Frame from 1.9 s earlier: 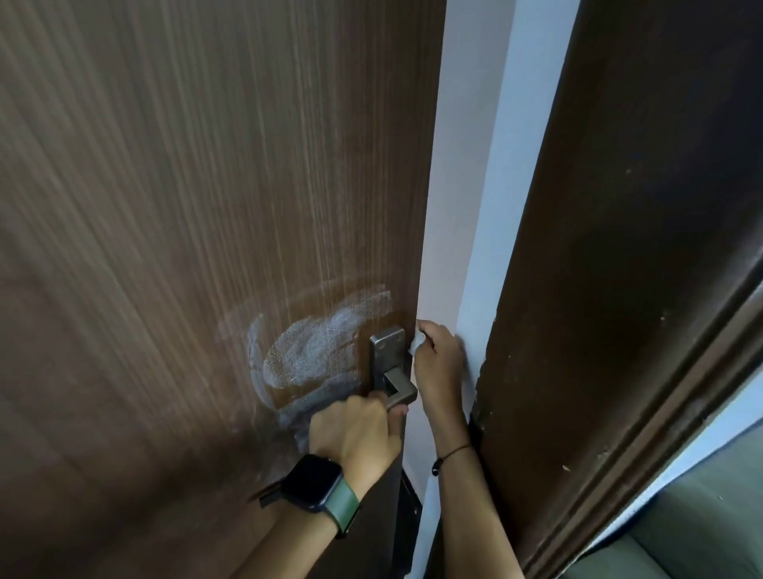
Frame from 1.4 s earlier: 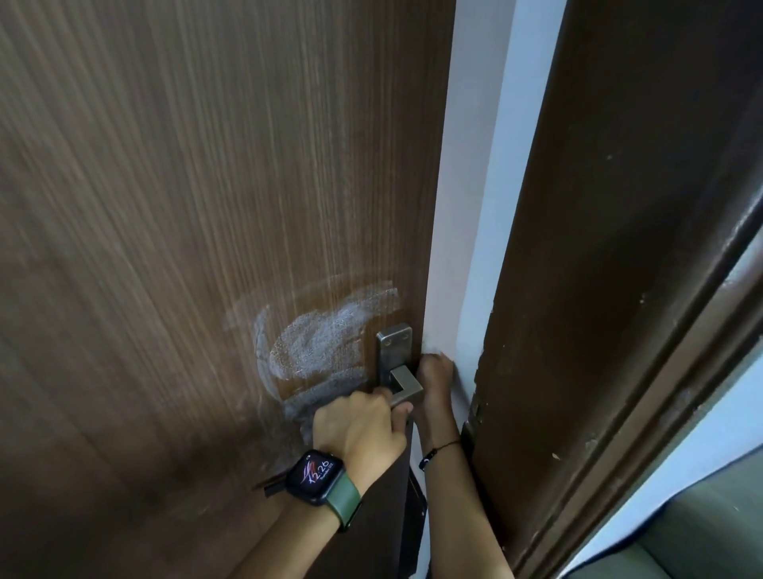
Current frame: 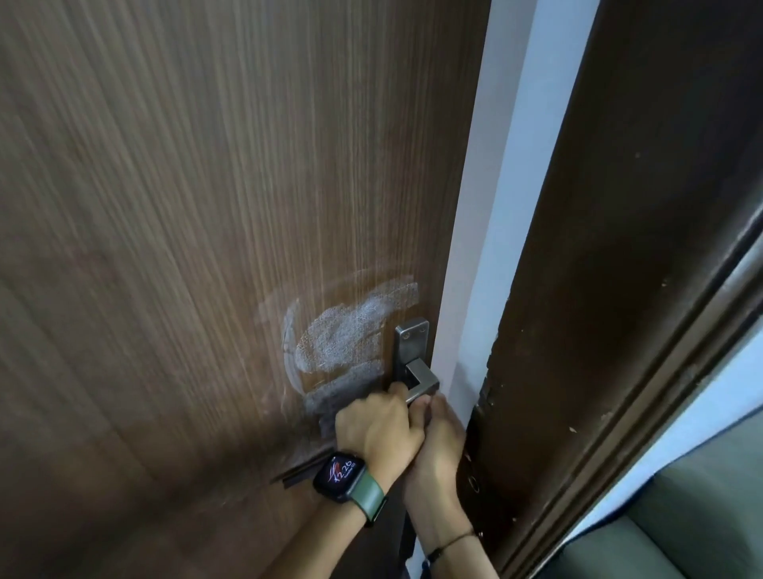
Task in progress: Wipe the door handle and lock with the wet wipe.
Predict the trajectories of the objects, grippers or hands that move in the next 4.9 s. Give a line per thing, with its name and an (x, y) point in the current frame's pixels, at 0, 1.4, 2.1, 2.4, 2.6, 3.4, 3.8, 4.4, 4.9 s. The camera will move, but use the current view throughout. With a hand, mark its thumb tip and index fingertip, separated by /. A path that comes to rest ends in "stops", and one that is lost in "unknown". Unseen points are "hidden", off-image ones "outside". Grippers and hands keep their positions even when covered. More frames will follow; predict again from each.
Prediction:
white wet wipe: hidden (518, 522) (463, 396) (459, 369) (441, 411) (384, 445) (398, 392) (362, 437) (331, 471)
brown wooden door with metal handle: (244, 275) (128, 462) hidden hidden hidden hidden hidden hidden hidden
left hand: (427, 390)/(400, 393) (478, 480)/(442, 480) (412, 466)/(420, 451) (417, 464)/(429, 450) (421, 485)/(429, 467) (377, 519)/(383, 497) (365, 530)/(370, 505) (324, 504)/(331, 504) (318, 538)/(321, 537)
right hand: (428, 401)/(423, 407) (529, 527)/(522, 511) (475, 410)/(462, 410) (482, 381)/(472, 393) (450, 409)/(452, 420) (407, 426)/(405, 453) (427, 374)/(412, 406) (378, 425)/(369, 440) (346, 456)/(343, 477)

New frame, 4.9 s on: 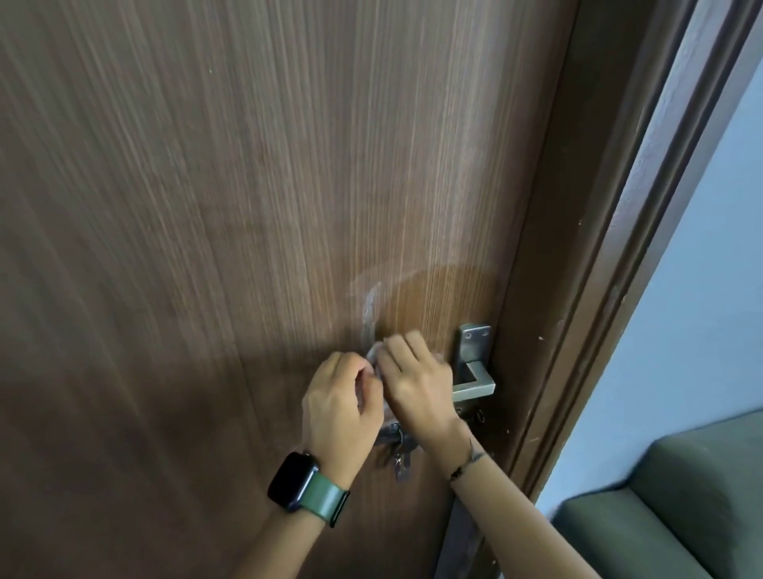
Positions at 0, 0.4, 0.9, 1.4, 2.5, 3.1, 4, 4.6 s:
white wet wipe: (376, 353) (373, 316) (385, 362) (394, 289) (379, 275) (359, 309) (378, 368) (424, 333)
left hand: (368, 369)/(369, 380) (352, 374)/(356, 384) (371, 370)/(379, 362) (369, 348)/(368, 351) (340, 369)/(343, 377) (331, 376)/(335, 385) (341, 374)/(344, 385) (358, 368)/(361, 376)
right hand: (386, 347)/(383, 357) (396, 301)/(385, 320) (399, 346)/(385, 336) (414, 293)/(402, 287) (389, 290)/(388, 284) (380, 312)/(371, 317) (407, 365)/(403, 374) (445, 329)/(446, 337)

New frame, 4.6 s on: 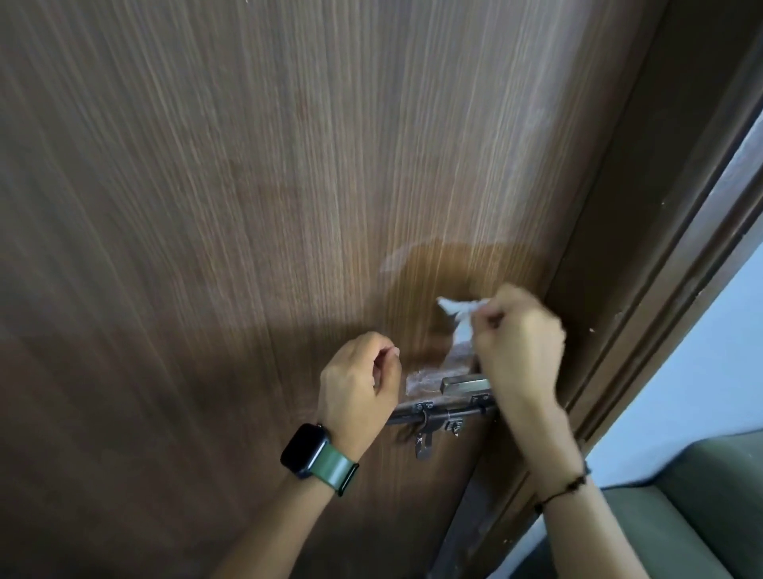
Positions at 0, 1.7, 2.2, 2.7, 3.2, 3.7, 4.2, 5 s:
white wet wipe: (461, 315) hidden hidden (463, 381) (470, 390) (457, 370) (408, 374) (388, 385)

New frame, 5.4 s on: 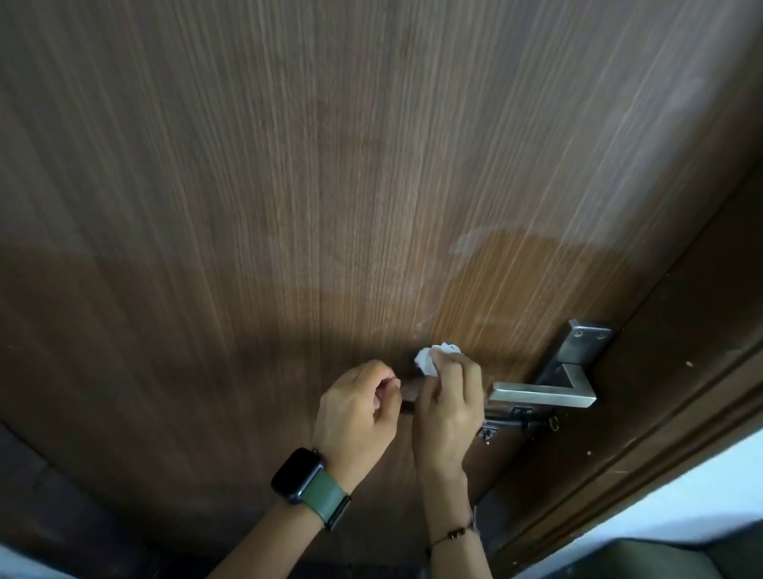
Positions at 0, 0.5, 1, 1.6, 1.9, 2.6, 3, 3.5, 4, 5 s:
white wet wipe: (435, 358) (501, 402) (543, 415) (551, 409) (531, 401) (537, 405) (485, 402) (448, 395) (432, 360) (640, 262)
left hand: (395, 378)/(392, 388) (402, 383)/(401, 390) (431, 386)/(430, 392) (461, 395)/(460, 404) (461, 389)/(458, 398) (437, 393)/(435, 400) (446, 399)/(441, 408) (437, 389)/(435, 398) (429, 368)/(424, 378) (458, 350)/(455, 359)
right hand: (446, 368)/(435, 358) (494, 403)/(499, 403) (540, 421)/(545, 417) (549, 419)/(554, 407) (520, 409)/(529, 397) (546, 416)/(571, 404) (494, 421)/(496, 407) (463, 399)/(452, 396) (434, 369)/(439, 361) (656, 273)/(644, 257)

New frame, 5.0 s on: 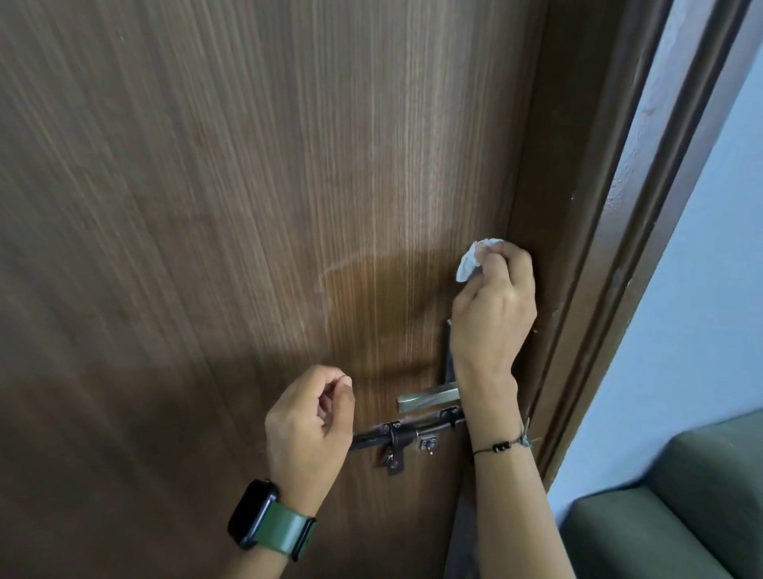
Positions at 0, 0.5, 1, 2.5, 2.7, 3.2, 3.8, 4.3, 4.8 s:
white wet wipe: (475, 258) (469, 306) (373, 287) (382, 406) (355, 378) (367, 287) (369, 320) (386, 420) (433, 413)
left hand: (343, 379)/(347, 386) (333, 388)/(338, 400) (317, 391)/(324, 398) (329, 409)/(333, 417) (320, 400)/(324, 408) (327, 384)/(330, 391) (325, 378)/(328, 385) (331, 402)/(334, 413) (330, 417)/(335, 425)
right hand: (487, 264)/(477, 253) (471, 318)/(475, 311) (384, 291)/(375, 292) (375, 413)/(375, 401) (339, 392)/(344, 365) (369, 299)/(360, 290) (367, 330)/(361, 319) (392, 431)/(385, 420) (434, 423)/(427, 416)

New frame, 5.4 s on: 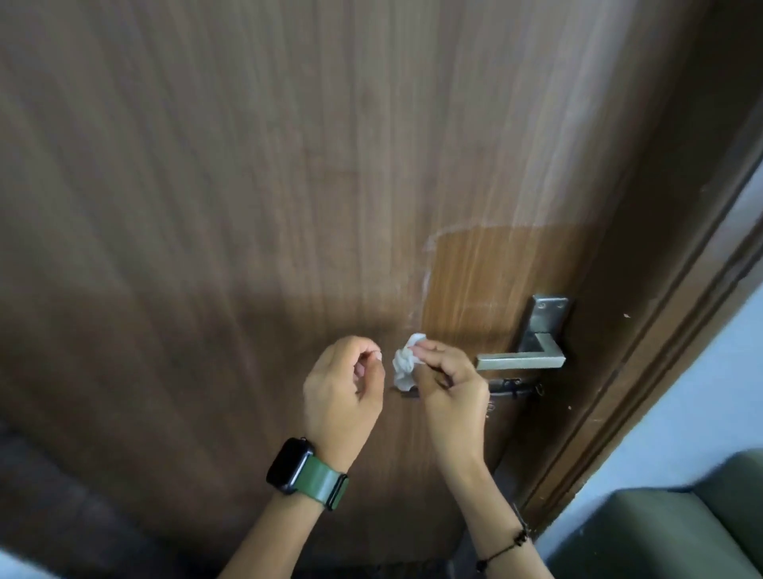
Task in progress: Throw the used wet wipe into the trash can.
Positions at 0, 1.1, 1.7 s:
white wet wipe: (407, 362) outside outside

